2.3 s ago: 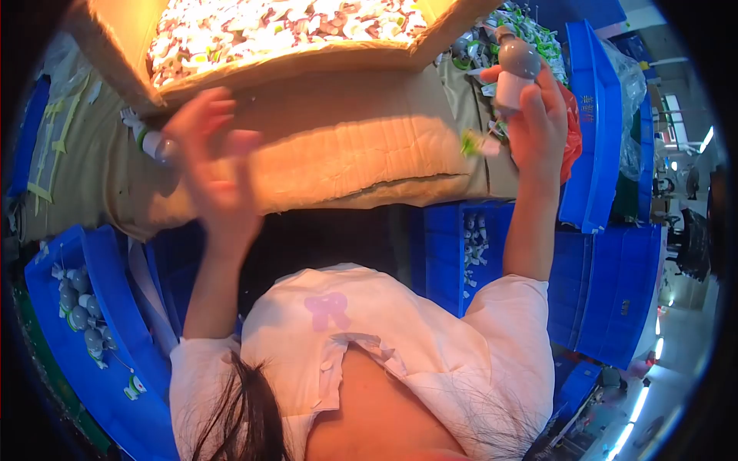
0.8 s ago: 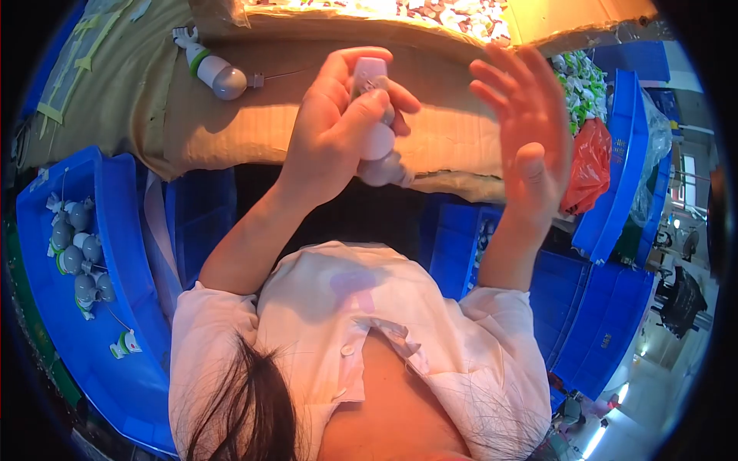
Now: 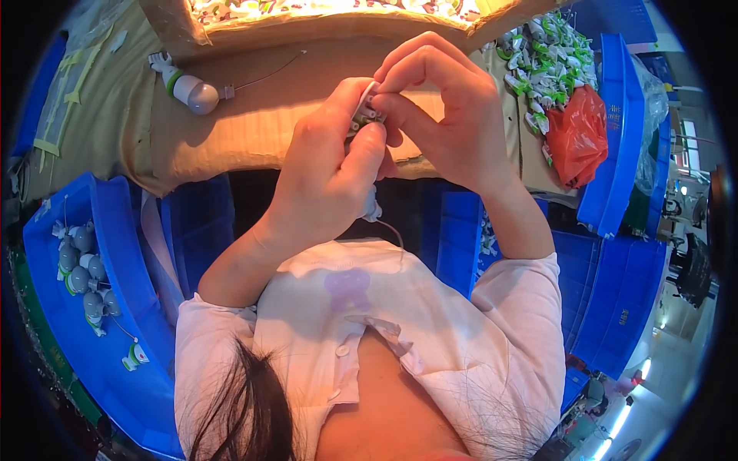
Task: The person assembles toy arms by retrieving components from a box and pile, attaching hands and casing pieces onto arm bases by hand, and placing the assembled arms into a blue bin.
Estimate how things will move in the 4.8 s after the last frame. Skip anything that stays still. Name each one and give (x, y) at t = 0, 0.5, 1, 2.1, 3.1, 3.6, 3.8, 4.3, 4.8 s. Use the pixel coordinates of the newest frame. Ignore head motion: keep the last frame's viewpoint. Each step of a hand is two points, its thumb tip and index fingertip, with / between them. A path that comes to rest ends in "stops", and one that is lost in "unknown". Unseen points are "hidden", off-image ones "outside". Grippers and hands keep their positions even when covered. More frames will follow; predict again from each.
grey and white toy arm base with cord: (367, 161) (336, 156) (290, 112) (318, 152) (367, 153) (393, 153) (393, 154) (364, 150) (383, 178)
white toy hand: hidden hidden hidden outside (409, 46) (427, 45) (423, 42) (383, 31) (389, 33)
white and green casing piece: hidden hidden hidden hidden hidden hidden (468, 84) (424, 89) (385, 85)
left hand: (385, 122)/(398, 102) (355, 103)/(375, 105) (288, 61)/(307, 50) (318, 104)/(346, 81) (396, 106)/(412, 93) (414, 107)/(430, 95) (411, 111)/(431, 100) (361, 91)/(401, 88) (376, 115)/(397, 89)
right hand: (383, 101)/(394, 95) (400, 102)/(376, 85) outside (378, 1)/outside (520, 67)/(520, 51) (508, 82)/(512, 71) (478, 95)/(485, 81) (425, 126)/(432, 93) (397, 143)/(397, 118)

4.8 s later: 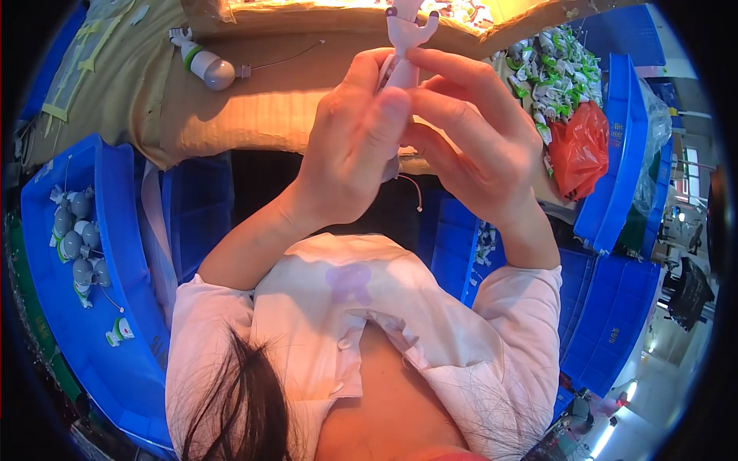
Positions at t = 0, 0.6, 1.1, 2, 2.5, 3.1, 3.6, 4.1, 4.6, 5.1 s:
grey and white toy arm base with cord: (391, 161) (367, 234) (357, 157) (185, 76) (174, 71) stops
white toy hand: (409, 23) (426, 95) (435, 151) (155, 44) stops
white and green casing piece: (398, 78) (378, 117) (363, 148) (224, 79) (163, 58) stops
grey and white toy arm base with cord: hidden hidden hidden hidden (565, 79) (451, 81) (431, 83) (406, 86) (364, 139) (375, 175)
left hand: (393, 90)/(412, 76) (445, 173)/(443, 190) (412, 166)/(398, 160) (166, 40)/(144, 37) (447, 102)/(425, 23) (372, 80)/(401, 57) (359, 80)/(382, 46) (360, 68)/(373, 36) (382, 87)/(405, 75) (393, 128)/(429, 121)
right hand: (407, 127)/(410, 101) (530, 177)/(492, 171) (455, 162)/(468, 157) (558, 42)/(567, 48) (569, 85)/(552, 61) (452, 81)/(448, 65) (444, 80)/(423, 77) (426, 85)/(405, 78) (422, 175)/(411, 122) (415, 133)/(416, 132)

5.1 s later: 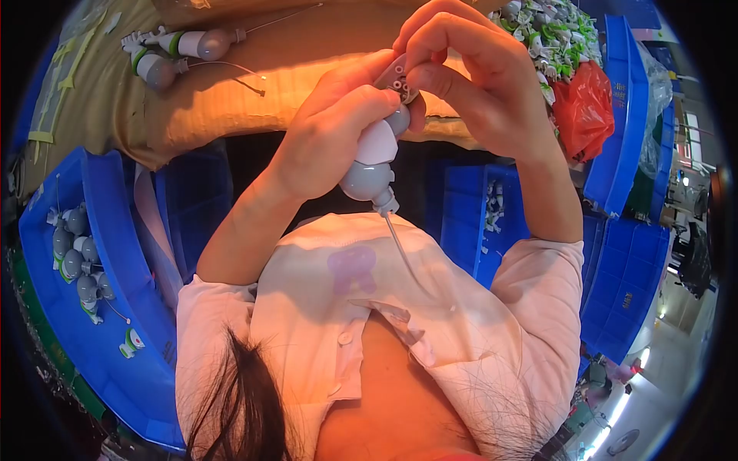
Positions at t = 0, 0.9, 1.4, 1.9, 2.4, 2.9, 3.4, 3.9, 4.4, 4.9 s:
grey and white toy arm base with cord: (376, 142) (374, 133) (346, 124) (284, 73) (280, 81) (314, 97) (364, 122) (371, 127) (322, 92) (293, 87)
white toy hand: hidden hidden hidden hidden hidden outside outside (461, 2) hidden hidden
left hand: (391, 89)/(430, 80) (381, 80)/(410, 71) (373, 67)/(399, 65) (291, 22)/(315, 12) (291, 30)/(317, 23) (328, 45)/(355, 28) (387, 63)/(416, 44) (388, 73)/(418, 49) (332, 45)/(355, 25) (303, 39)/(328, 28)
right hand: (416, 91)/(418, 90) (388, 59)/(400, 48) (422, 65)/(394, 54) outside outside outside outside outside outside outside

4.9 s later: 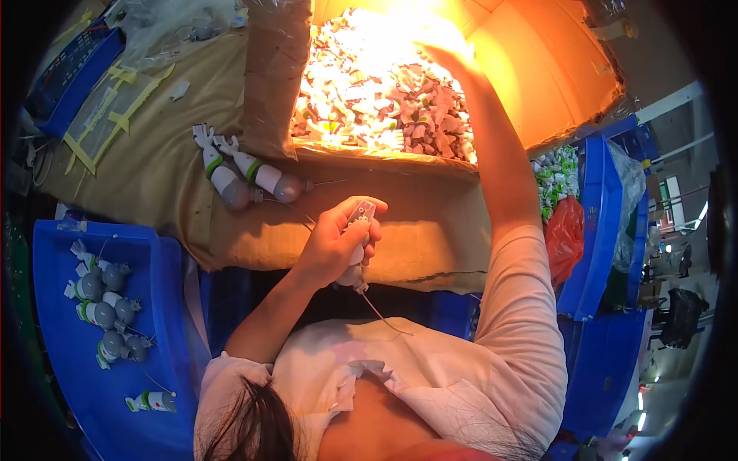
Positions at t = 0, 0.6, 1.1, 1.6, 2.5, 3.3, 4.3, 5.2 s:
grey and white toy arm base with cord: (355, 254) (381, 250) (410, 280) (366, 244) (356, 246) (408, 284) (386, 266) (405, 265)
white toy hand: hidden (422, 222) (476, 236) hidden hidden hidden hidden hidden
white toy hand: hidden hidden hidden hidden hidden (477, 229) (413, 198) (429, 188)
left hand: (368, 219)/(383, 209) (391, 222)/(412, 204) (436, 261)/(455, 242) (382, 215)/(394, 204) (372, 217)/(388, 208) (436, 268)/(454, 253) (409, 244)/(419, 230) (427, 241)/(440, 228)
right hand: (417, 45)/(417, 49) (427, 222)/(410, 217) (477, 239)/(459, 239) (448, 89)/(451, 89) (388, 42)/(386, 37) (473, 257)/(471, 247) (494, 201)/(495, 190) (442, 260)/(443, 240)

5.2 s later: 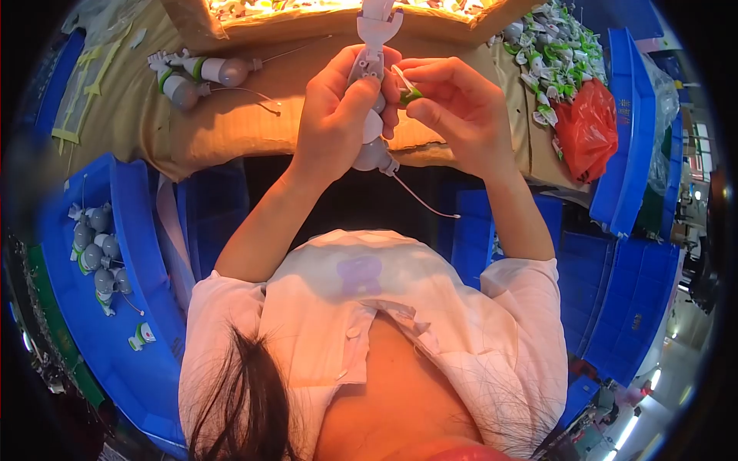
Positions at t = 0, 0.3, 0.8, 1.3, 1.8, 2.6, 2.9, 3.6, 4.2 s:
grey and white toy arm base with cord: (371, 124) (367, 126) (382, 149) (372, 152) (342, 137) (139, 110) (153, 102) stops
white toy hand: (378, 22) (384, 25) (387, 26) (420, 79) (409, 94) (100, 79) (141, 66) stops
white and green casing piece: (407, 86) (418, 77) (384, 86) (382, 124) (367, 115) (182, 84) (146, 85) stops
grey and white toy arm base with cord: hidden hidden hidden hidden hidden hidden hidden (447, 75) (404, 93)
left hand: (376, 75)/(398, 62) (342, 55)/(401, 68) (381, 97)/(392, 64) (409, 121)/(403, 122) (388, 129)/(375, 112) (112, 81)/(117, 79) (135, 76)/(122, 79) (456, 81)/(429, 30) (348, 41)/(371, 36)
right hand: (410, 105)/(408, 79) (418, 108)/(420, 68) (392, 126)/(380, 97) (433, 91)/(409, 72) (441, 95)/(430, 89) (568, 48)/(576, 37) (579, 31)/(582, 31) (420, 66)/(428, 38) (429, 94)/(432, 79)

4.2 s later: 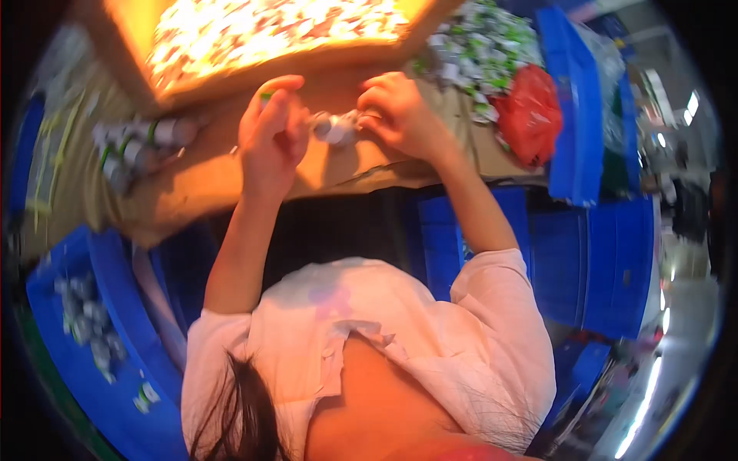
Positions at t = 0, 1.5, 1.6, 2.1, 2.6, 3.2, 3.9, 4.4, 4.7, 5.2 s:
grey and white toy arm base with cord: (338, 128) (455, 179) (453, 176) (426, 154) (389, 156) (283, 134) (330, 190) (316, 219) (307, 219) (277, 217)
left hand: (276, 93)/(298, 82) (416, 154)/(427, 132) (413, 149)/(426, 131) (383, 127)/(402, 119) (357, 110)/(373, 101) (220, 102)/(258, 66) (327, 148)/(344, 122) (326, 170)/(349, 153) (313, 179)/(333, 154) (291, 173)/(317, 167)
right hand: (363, 122)/(364, 108) (460, 220)/(470, 184) (456, 217)/(465, 181) (428, 196)/(439, 162) (398, 200)/(412, 167) (285, 151)/(292, 120) (403, 163)/(399, 114) (328, 172)/(330, 177) (302, 161)/(305, 150) (305, 161)/(289, 157)

